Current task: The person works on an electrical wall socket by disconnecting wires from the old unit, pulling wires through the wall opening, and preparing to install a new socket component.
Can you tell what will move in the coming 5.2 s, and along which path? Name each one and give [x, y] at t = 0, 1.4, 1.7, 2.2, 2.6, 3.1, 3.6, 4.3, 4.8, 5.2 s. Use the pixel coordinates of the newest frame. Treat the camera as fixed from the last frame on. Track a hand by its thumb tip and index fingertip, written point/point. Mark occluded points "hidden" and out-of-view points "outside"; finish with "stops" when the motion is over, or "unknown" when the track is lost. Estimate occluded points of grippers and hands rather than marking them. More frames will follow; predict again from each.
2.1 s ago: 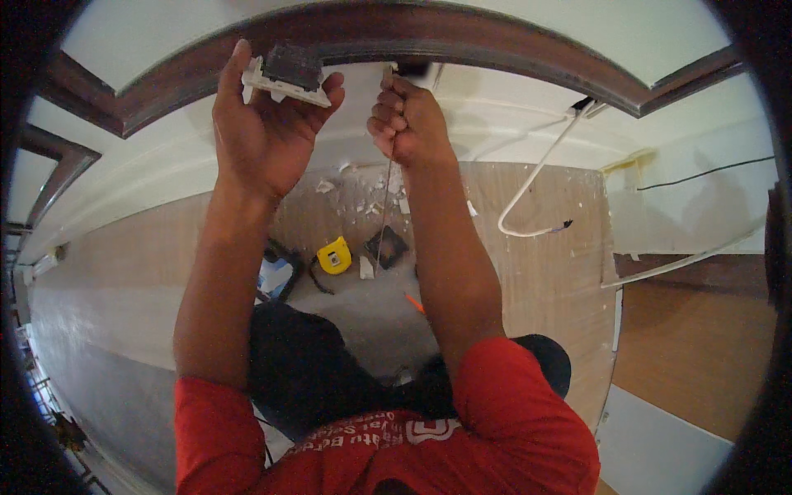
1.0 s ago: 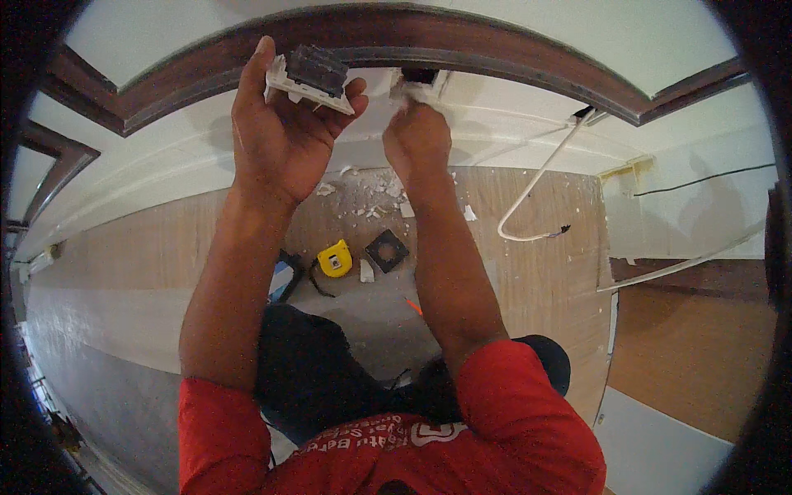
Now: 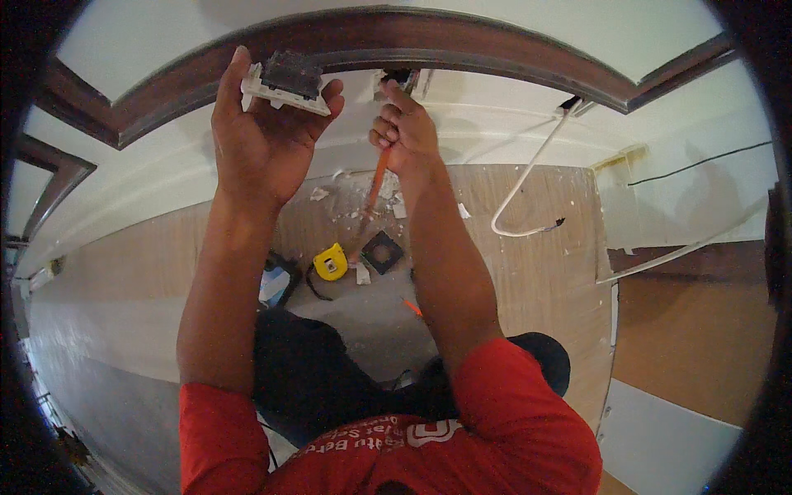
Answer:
worn orange hacksaw blade: [379, 174] [407, 183] [402, 183] [415, 177] [412, 177] [406, 179] [425, 181] [434, 178] [408, 175] [408, 172]
left hand: [238, 55]/[294, 53] [247, 52]/[301, 56] [245, 54]/[298, 55] [251, 55]/[305, 39] [252, 55]/[305, 41] [249, 56]/[302, 40] [243, 58]/[296, 46] [244, 60]/[299, 42] [243, 59]/[293, 42] [233, 45]/[283, 41]
right hand: [391, 86]/[387, 96] [409, 102]/[391, 115] [392, 94]/[375, 107] [392, 79]/[377, 97] [388, 82]/[375, 101] [391, 91]/[374, 106] [420, 105]/[404, 109] [402, 106]/[396, 108] [400, 108]/[389, 109] [406, 103]/[400, 106]

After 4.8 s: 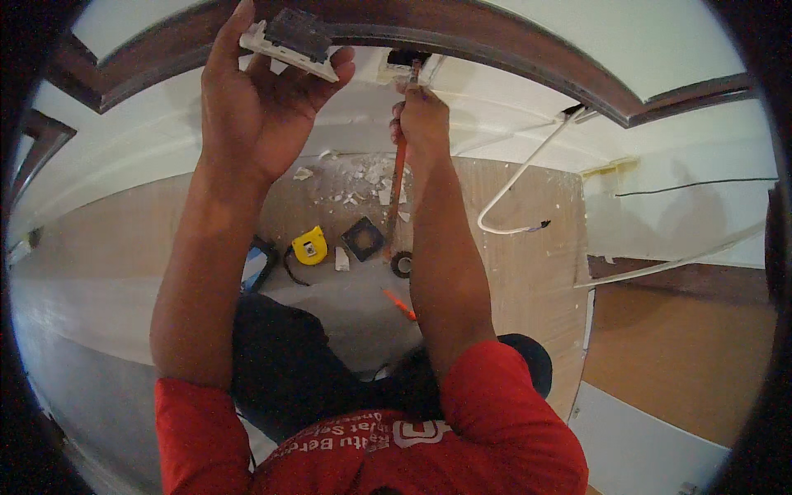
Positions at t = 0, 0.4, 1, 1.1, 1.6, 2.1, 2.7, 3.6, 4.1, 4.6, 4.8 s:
white and dark gray electrical socket: [293, 43] [287, 46] [299, 55] [301, 55] [306, 60] [314, 60] [310, 52] [298, 48] [315, 53] [306, 47] [306, 53]
worn orange hacksaw blade: [400, 162] [400, 158] [437, 167] [439, 167] [443, 170] [453, 167] [450, 160] [416, 171] [424, 167] [426, 157] [428, 155]
left hand: [246, 16]/[304, 6] outside/[296, 1] outside/[315, 11] outside/[312, 10] outside/[321, 10] outside/[325, 12] outside/[326, 16] outside/[318, 6] outside/[325, 15] [255, 15]/[310, 12] [254, 17]/[309, 12]
right hand: [399, 92]/[387, 91] [406, 87]/[399, 90] [427, 78]/[415, 80] [429, 77]/[416, 79] [434, 76]/[420, 78] [432, 73]/[419, 76] [430, 76]/[420, 73] [398, 93]/[393, 98] [415, 91]/[405, 94] [414, 84]/[411, 89] [413, 77]/[409, 83]

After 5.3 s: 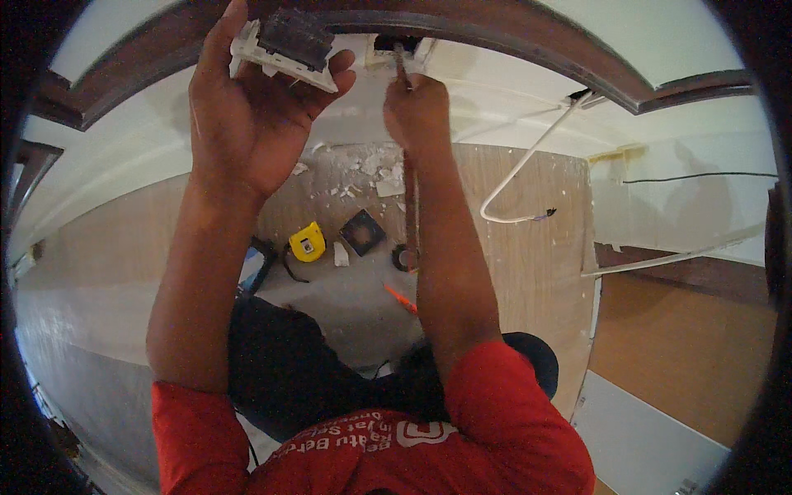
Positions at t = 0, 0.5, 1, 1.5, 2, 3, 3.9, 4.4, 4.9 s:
white and dark gray electrical socket: [290, 48] [279, 45] [284, 47] [287, 39] [276, 38] [287, 43] [284, 47] [279, 50] [295, 50]
worn orange hacksaw blade: [408, 158] [434, 169] [432, 65] [436, 55] [430, 51] [429, 171] [419, 163] [387, 146] [376, 145]
left hand: [231, 14]/outside outside outside outside [205, 2]/outside outside [225, 9]/[301, 13] [222, 9]/[307, 4] [235, 4]/[320, 7]
right hand: [397, 77]/[396, 89] [419, 83]/[419, 90] [416, 87]/[424, 90] [420, 81]/[428, 84] [417, 82]/[425, 86] [418, 67]/[424, 81] [421, 84]/[406, 84] [425, 75]/[412, 66] [422, 78]/[406, 64]

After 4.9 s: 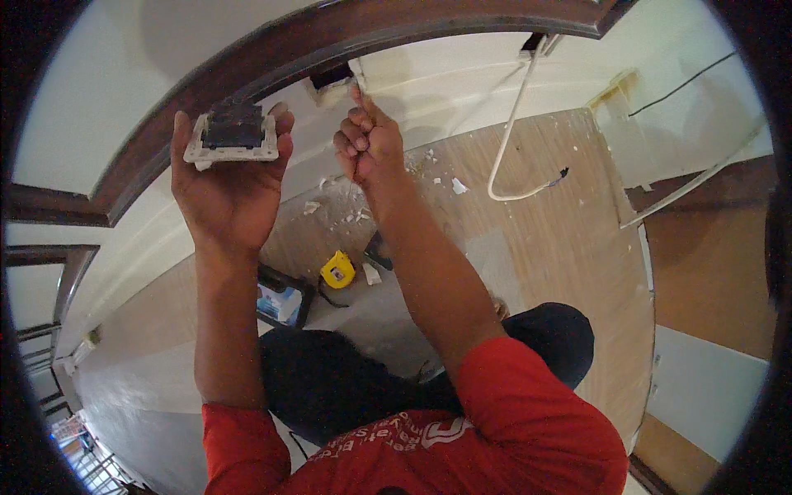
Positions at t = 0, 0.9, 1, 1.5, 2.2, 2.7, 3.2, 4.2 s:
white and dark gray electrical socket: [233, 134] [225, 142] [226, 137] [232, 137] [244, 132] [238, 134] [232, 138] [243, 120]
worn orange hacksaw blade: [355, 171] [363, 166] [364, 163] [367, 161] [361, 153] [370, 178] [366, 172] [392, 184]
left hand: [178, 121]/[233, 97] [168, 127]/[228, 95] [168, 124]/[228, 91] [172, 123]/[234, 94] [186, 116]/[252, 96] [185, 119]/[245, 96] [175, 124]/[234, 98] [185, 112]/[246, 87]
right hand: [371, 97]/[354, 91] [368, 90]/[353, 85] [368, 87]/[353, 82] [367, 84]/[352, 83] [367, 78]/[351, 77] [367, 90]/[351, 90] [368, 83]/[354, 83] [356, 118]/[362, 127]

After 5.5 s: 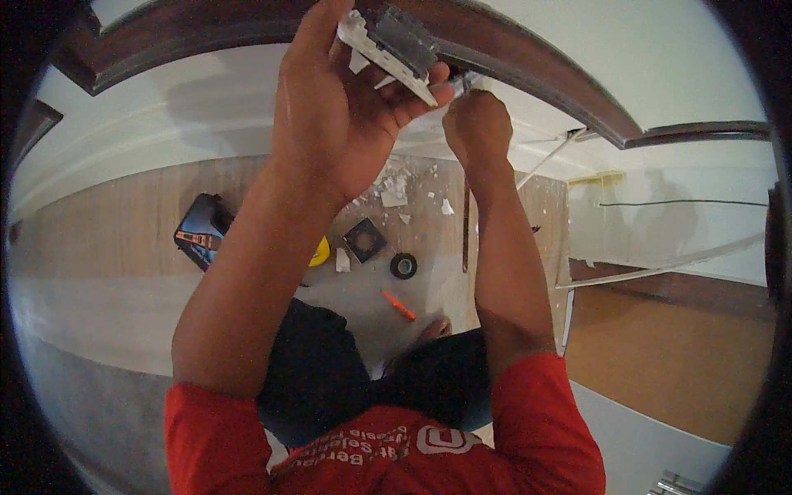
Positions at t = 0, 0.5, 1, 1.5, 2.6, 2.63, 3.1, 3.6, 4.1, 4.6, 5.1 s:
white and dark gray electrical socket: [392, 52] [380, 47] [390, 52] [394, 40] [388, 52] [388, 48] [348, 39] [371, 50] [363, 50] [358, 46] [371, 53]
worn orange hacksaw blade: [467, 188] [466, 183] [464, 190] [463, 182] [475, 191] [472, 185] [449, 190] [469, 180] [427, 174] [462, 182] [442, 172]
left hand: outside/[406, 11] outside/[400, 7] outside/[397, 8] outside/[401, 4] outside/[402, 4] outside/[397, 2] outside/[372, 3] outside/[390, 12] outside/[385, 10] outside outside/[401, 12]
right hand: [460, 102]/[464, 113] [455, 94]/[460, 103] [456, 102]/[463, 109] [457, 97]/[460, 107] [449, 94]/[455, 103] [450, 95]/[455, 103] [438, 110]/[431, 114] [438, 96]/[423, 98] [399, 94]/[395, 96] [425, 95]/[413, 98] [413, 89]/[402, 92]

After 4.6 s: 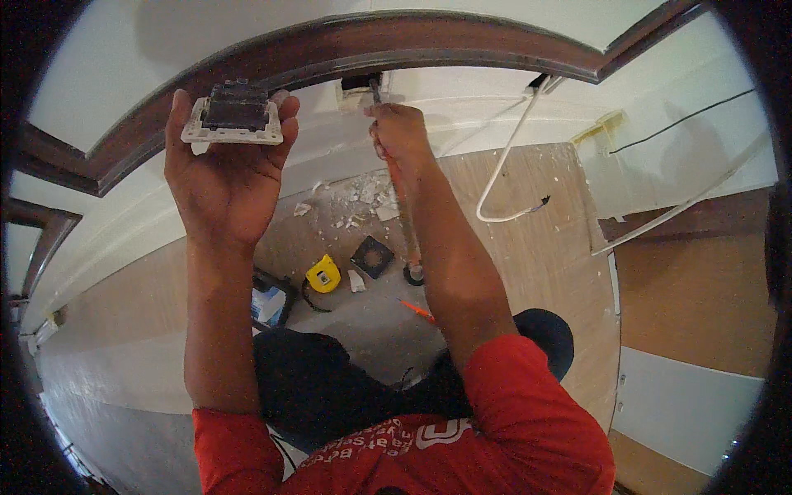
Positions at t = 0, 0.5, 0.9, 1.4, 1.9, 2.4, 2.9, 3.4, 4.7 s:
white and dark gray electrical socket: [234, 115] [243, 115] [238, 117] [242, 110] [237, 106] [251, 106] [232, 128] [232, 130] [244, 136]
worn orange hacksaw blade: [396, 179] [379, 176] [364, 172] [370, 168] [377, 174] [373, 240] [403, 303] stops
left hand: [176, 97]/[236, 71] [183, 94]/[249, 75] [182, 99]/[238, 72] [183, 94]/[242, 69] [181, 91]/[242, 69] [192, 88]/[256, 73] [171, 110]/[235, 85] [173, 111]/[239, 86] [187, 110]/[259, 101]
right hand: [368, 109]/[361, 116] [357, 108]/[351, 114] [354, 108]/[348, 123] [354, 111]/[347, 118] [372, 137]/[365, 144] [379, 231]/[387, 234] [349, 110]/[355, 91] [378, 153]/[363, 136] [388, 133]/[389, 103]

